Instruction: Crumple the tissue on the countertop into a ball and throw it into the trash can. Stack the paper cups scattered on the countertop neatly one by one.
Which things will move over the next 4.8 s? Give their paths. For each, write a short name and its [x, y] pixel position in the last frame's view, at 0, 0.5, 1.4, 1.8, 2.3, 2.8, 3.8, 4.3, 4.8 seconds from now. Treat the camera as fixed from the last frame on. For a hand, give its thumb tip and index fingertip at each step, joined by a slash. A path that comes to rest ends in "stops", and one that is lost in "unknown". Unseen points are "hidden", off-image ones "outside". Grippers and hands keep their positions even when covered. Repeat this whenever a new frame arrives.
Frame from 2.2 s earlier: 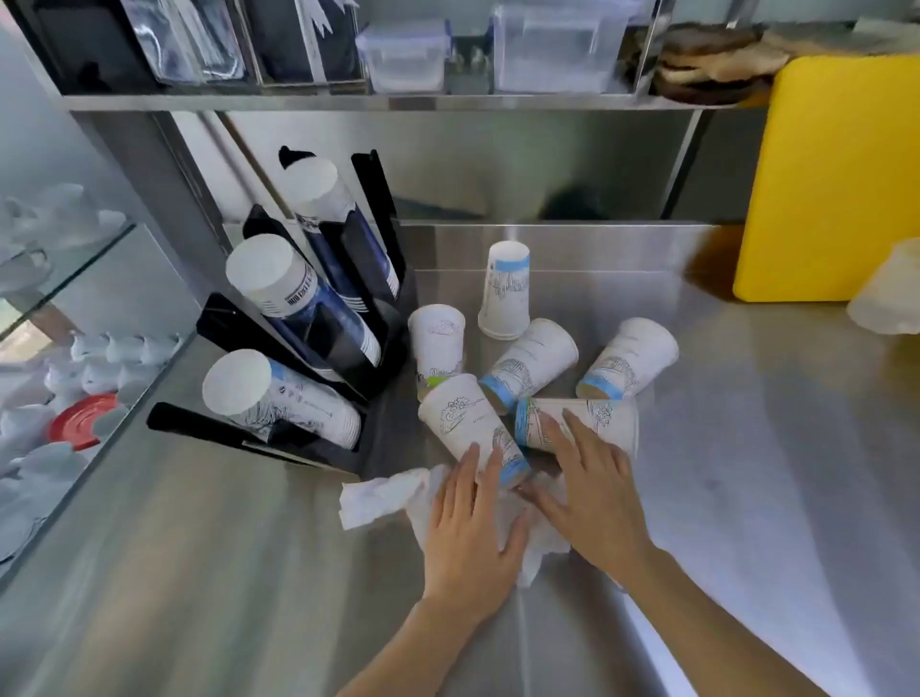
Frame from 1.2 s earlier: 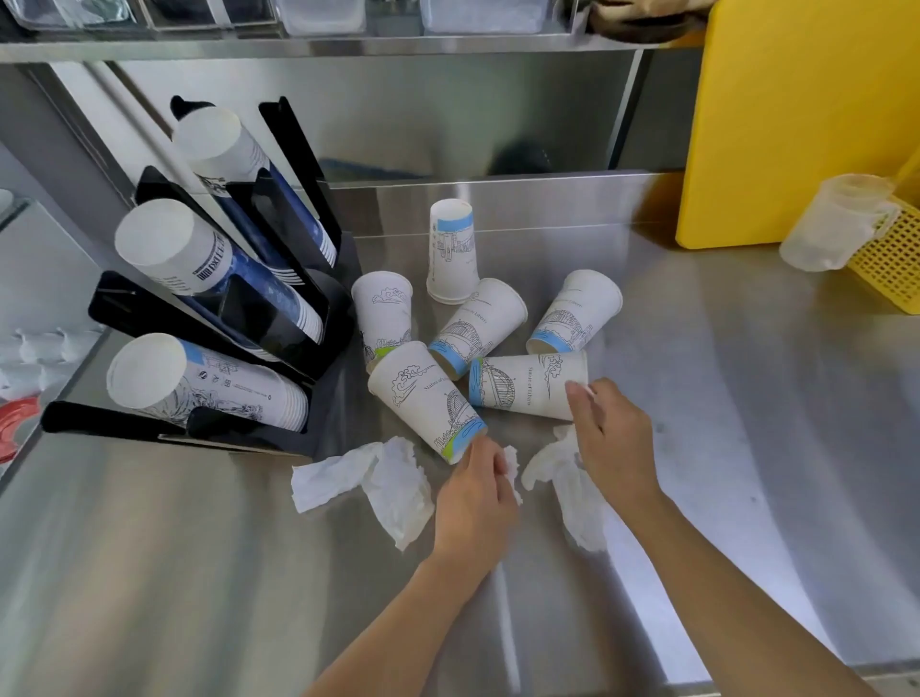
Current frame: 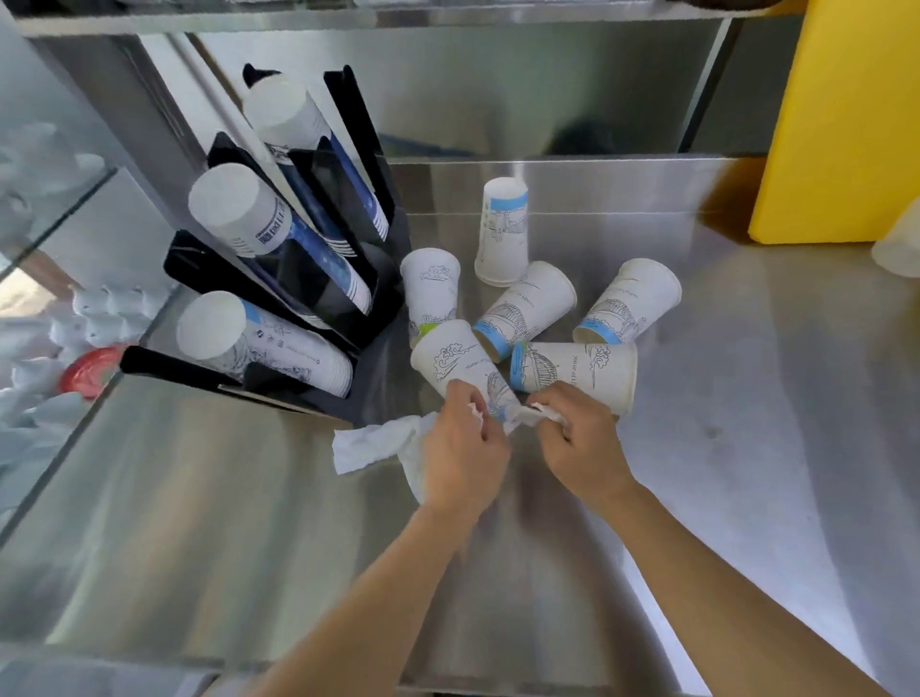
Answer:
white paper tissue: [388, 446] [406, 445] [313, 489] outside outside outside outside hidden hidden
white paper tissue: [529, 415] [476, 439] [375, 484] [160, 685] outside outside outside hidden hidden
left hand: [479, 414]/[478, 407] [392, 452]/[387, 417] [320, 475]/[304, 512] [77, 676]/outside outside outside outside [199, 496]/[173, 444] [454, 389]/[419, 358]
right hand: [542, 418]/[527, 408] [403, 480]/[437, 417] [370, 453]/[365, 456] [148, 610]/[167, 620] outside outside outside [213, 501]/[198, 370] [457, 368]/[468, 295]

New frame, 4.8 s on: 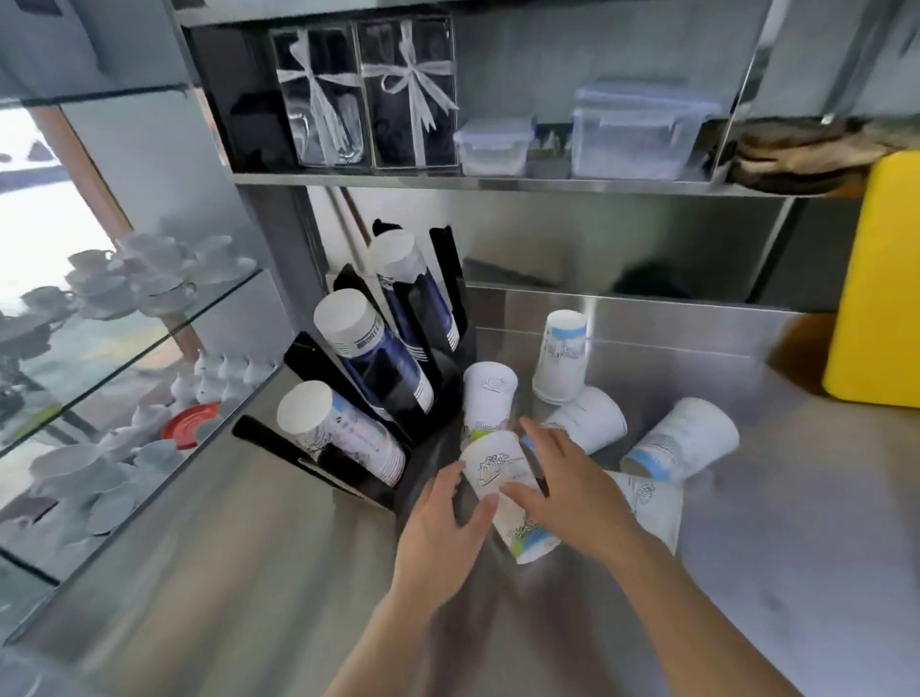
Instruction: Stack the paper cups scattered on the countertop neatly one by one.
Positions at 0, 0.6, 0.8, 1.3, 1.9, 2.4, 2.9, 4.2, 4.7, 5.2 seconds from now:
white paper cup with blue and green band: [507, 492] [490, 503] [469, 482] [456, 464] [460, 478] stops
white paper cup with blue band: [647, 510] [647, 510] [647, 510] [647, 510] [647, 510] [624, 507] [618, 427] [469, 449] [452, 445] [452, 445]
white paper cup with blue band: [681, 441] [681, 441] [681, 441] [681, 441] [681, 441] [681, 441] [681, 441] [681, 441] [681, 441] [697, 464]
left hand: [494, 496]/[467, 461] [482, 457]/[471, 476] [483, 485]/[461, 464] [471, 509]/[438, 441] [552, 488]/[542, 417] [622, 537]/[633, 464] [653, 462]/[601, 389] [477, 473]/[463, 402] [679, 480]/[655, 421] [696, 475]/[664, 451]
right hand: [499, 477]/[518, 410] [471, 487]/[515, 451] [456, 495]/[486, 444] [455, 513]/[475, 431] [515, 490]/[561, 419] [658, 507]/[688, 464] [634, 415]/[638, 403] [459, 440]/[457, 426] [667, 438]/[699, 400] [715, 447]/[737, 438]

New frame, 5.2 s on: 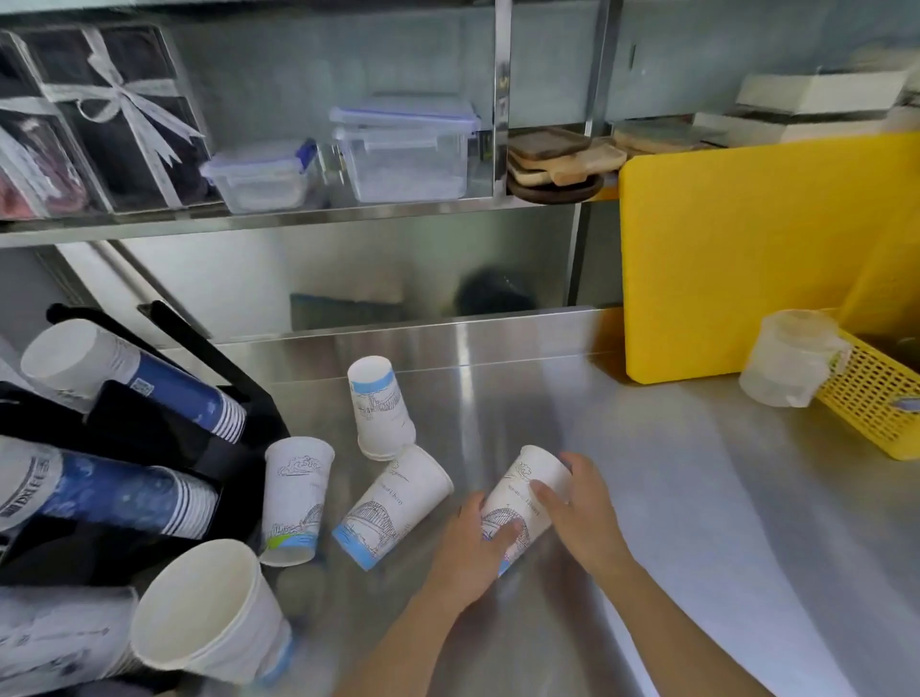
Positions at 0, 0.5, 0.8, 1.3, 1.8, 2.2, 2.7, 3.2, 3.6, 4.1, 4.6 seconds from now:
white paper cup with blue band: [520, 503] [445, 477] [248, 467] [175, 573] [186, 596] [186, 608] [186, 608] [186, 608] [186, 608] hidden hidden
white paper cup with blue band: [394, 506] [394, 506] [394, 506] [394, 506] [394, 506] [394, 506] [413, 504] [366, 440] [177, 474] [214, 584] [224, 581]
left hand: [519, 519]/[491, 493] [430, 439]/[431, 424] [175, 401]/[252, 396] [134, 532]/[160, 495] [168, 566]/[177, 529] [344, 504]/[340, 461] [409, 527]/[379, 510] [369, 464]/[357, 450] [87, 429]/[155, 406] [150, 583]/[178, 556] [188, 522]/[187, 489]
right hand: [533, 480]/[553, 461] [458, 419]/[460, 396] [256, 428]/[263, 395] [177, 598]/[153, 578] [197, 634]/[190, 598] [372, 489]/[379, 440] [427, 489]/[432, 469] [385, 404]/[368, 369] [179, 462]/[145, 413] [193, 645]/[154, 630] [205, 539]/[217, 498]

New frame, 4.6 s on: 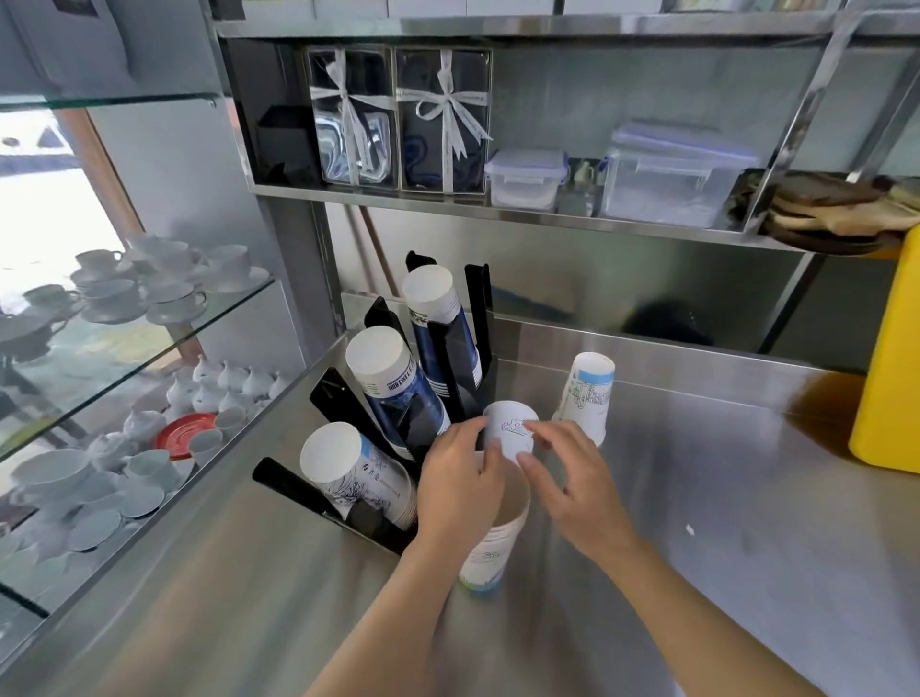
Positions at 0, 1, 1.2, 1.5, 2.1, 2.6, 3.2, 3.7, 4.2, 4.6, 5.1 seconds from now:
white paper cup with blue and green band: [490, 550] [490, 550] [490, 550] [490, 550] [490, 550] [490, 550] [531, 530] [574, 488] [609, 330] [587, 367] [579, 394]
white paper cup with blue and green band: [509, 431] [508, 455] [523, 419] [552, 356] [522, 398] [484, 481] hidden hidden hidden hidden hidden
left hand: [492, 435]/[483, 411] [517, 437]/[490, 403] [532, 410]/[503, 358] [569, 359]/[534, 290] [514, 345]/[500, 326] [449, 474]/[463, 467] [478, 513]/[520, 445] [600, 515]/[568, 416] [641, 343]/[612, 297] [607, 376]/[586, 357] [547, 380]/[536, 387]
right hand: [516, 451]/[519, 424] [506, 430]/[523, 408] [520, 403]/[542, 375] [550, 346]/[589, 305] [527, 404]/[575, 343] [497, 512]/[505, 464] [571, 459]/[571, 452] [619, 416]/[591, 443] [640, 328]/[609, 357] [612, 378]/[594, 405] [608, 393]/[599, 404]

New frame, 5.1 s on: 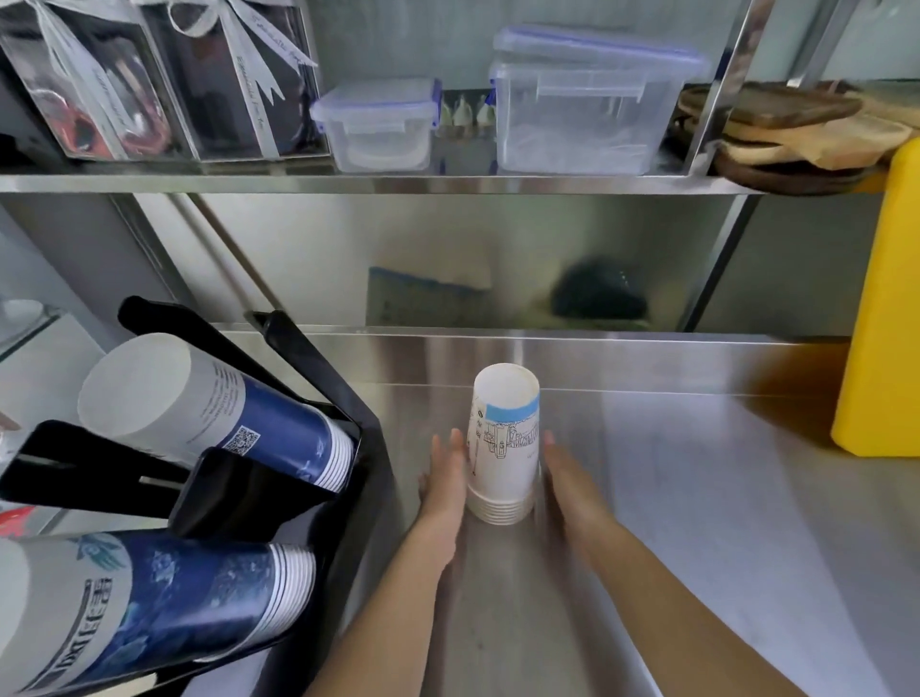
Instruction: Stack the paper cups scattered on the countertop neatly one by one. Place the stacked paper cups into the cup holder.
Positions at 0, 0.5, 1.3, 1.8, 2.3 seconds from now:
white paper cup with blue and green band: [505, 435] [505, 434] hidden outside outside
left hand: [457, 429]/[447, 430] [462, 431]/[508, 439] unknown
right hand: [542, 433]/[533, 440] [538, 424]/[500, 436] [102, 546]/[10, 498] outside outside

